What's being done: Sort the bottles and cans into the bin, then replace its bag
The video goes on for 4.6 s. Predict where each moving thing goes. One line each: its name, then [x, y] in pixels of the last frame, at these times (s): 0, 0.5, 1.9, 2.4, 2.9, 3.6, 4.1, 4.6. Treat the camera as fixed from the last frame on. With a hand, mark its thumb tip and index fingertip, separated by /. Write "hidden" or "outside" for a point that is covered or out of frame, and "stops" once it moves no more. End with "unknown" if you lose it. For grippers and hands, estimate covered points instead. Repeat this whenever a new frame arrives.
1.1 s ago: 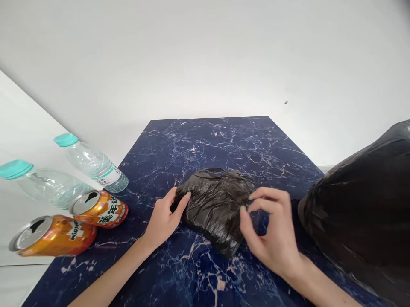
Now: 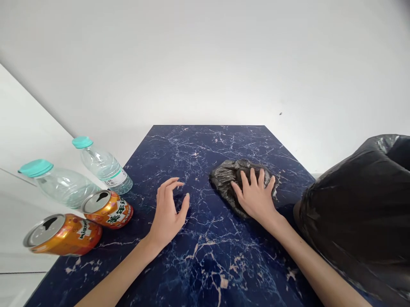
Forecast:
folded black plastic bag: [241, 183] [257, 173] [277, 166] stops
gray waste bin: [360, 220] [360, 220] hidden [233, 210] [211, 179] [216, 175] stops
black bin liner: [364, 211] [364, 211] hidden [233, 205] [210, 172] [217, 167] stops
left hand: [186, 195]/[184, 185] [188, 198]/[188, 191] [189, 202]/[190, 199] [175, 190]/[177, 189] [172, 187]/[175, 189] [170, 183]/[173, 185] [161, 210]/[163, 211] [55, 227]/[27, 220]
right hand: [233, 184]/[241, 170] [229, 174]/[235, 164] unknown

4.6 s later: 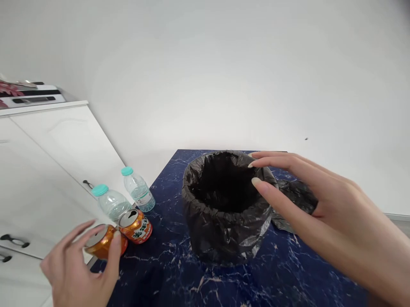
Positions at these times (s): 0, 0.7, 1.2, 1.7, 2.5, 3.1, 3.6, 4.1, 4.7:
clear bottle with teal cap: [138, 190] [138, 190] [138, 169] [204, 160] [207, 194] [223, 189] stops
clear bottle with teal cap: [114, 206] [114, 206] [114, 206] [114, 206] [114, 206] [114, 206] [116, 202] [211, 133] [240, 190]
left hand: [113, 235]/[101, 227] [131, 177]/[125, 166] [129, 163]/[124, 151] [202, 122]/[192, 105] [210, 181]/[212, 175] [128, 168]/[124, 159] [114, 182]/[107, 174] [191, 96]/[184, 76] [265, 176]/[262, 166]
right hand: [258, 185]/[249, 165] [248, 191]/[240, 174] [260, 181]/[253, 165] [271, 169]/[261, 155] [247, 176]/[238, 170] [255, 197]/[243, 182] [259, 196]/[246, 182] [262, 178]/[253, 174] [275, 168]/[261, 166]

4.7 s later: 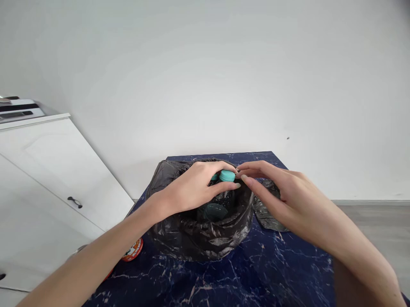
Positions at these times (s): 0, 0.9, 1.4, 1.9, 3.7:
orange soda can: [133, 249] [133, 249] [126, 219] [181, 183] [195, 217]
orange soda can: [91, 271] [91, 271] [91, 271] [91, 271] [160, 180]
left hand: [240, 186]/[239, 175] [126, 208]/[118, 199] [126, 220]/[117, 203] [187, 186]/[158, 138] [189, 197]/[173, 144]
right hand: [245, 179]/[236, 176] [225, 193]/[219, 185] [221, 198]/[216, 189] [227, 192]/[220, 185] [226, 192]/[220, 184]

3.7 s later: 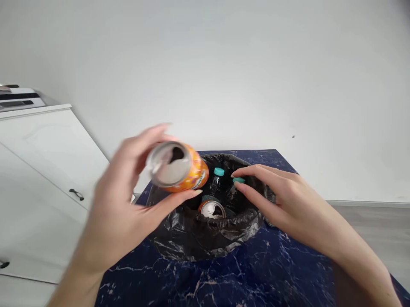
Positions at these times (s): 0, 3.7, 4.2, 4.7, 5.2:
black bin liner: [206, 215] [221, 180] [220, 186] [218, 176] [213, 173]
left hand: [202, 190]/[189, 132] [145, 151]/[146, 141] [166, 194]/[188, 175] [174, 154]/[186, 138] [142, 145]/[158, 142]
right hand: [239, 186]/[231, 179] [315, 151]/[322, 148] [273, 195]/[266, 189] unknown

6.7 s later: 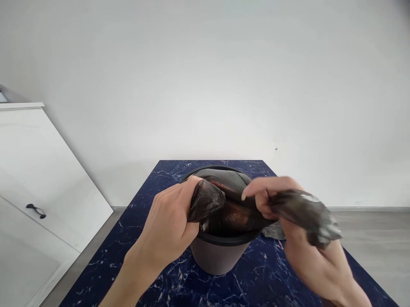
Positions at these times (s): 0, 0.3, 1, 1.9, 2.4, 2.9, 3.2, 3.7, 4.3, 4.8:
black bin liner: [227, 203] [228, 203] [225, 205] [227, 209] [219, 213] [223, 213] [230, 216] [228, 221] [229, 224] [232, 221]
left hand: [191, 205]/[205, 202] [191, 207]/[206, 202] [186, 180]/[199, 199] [198, 211]/[212, 215] unknown
right hand: [262, 208]/[249, 198] [272, 192]/[254, 203] unknown

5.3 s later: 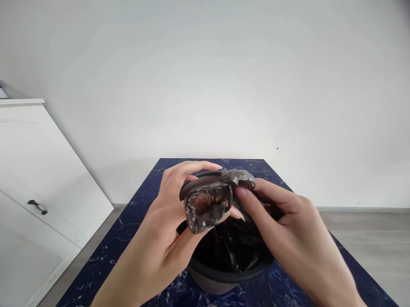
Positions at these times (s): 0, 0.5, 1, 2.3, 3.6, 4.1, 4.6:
black bin liner: [227, 220] [219, 221] [224, 212] [232, 225] [228, 224] [225, 220] [223, 218]
left hand: [217, 211]/[236, 214] [209, 217]/[231, 219] [232, 236]/[237, 185] [217, 218]/[225, 219] [210, 189]/[201, 198] [183, 178]/[174, 187] [189, 187]/[179, 193]
right hand: [236, 191]/[233, 207] [207, 262]/[210, 192] [202, 243]/[196, 234] [250, 223]/[249, 227] [256, 232]/[241, 216] [259, 210]/[261, 203] [236, 214]/[233, 194]

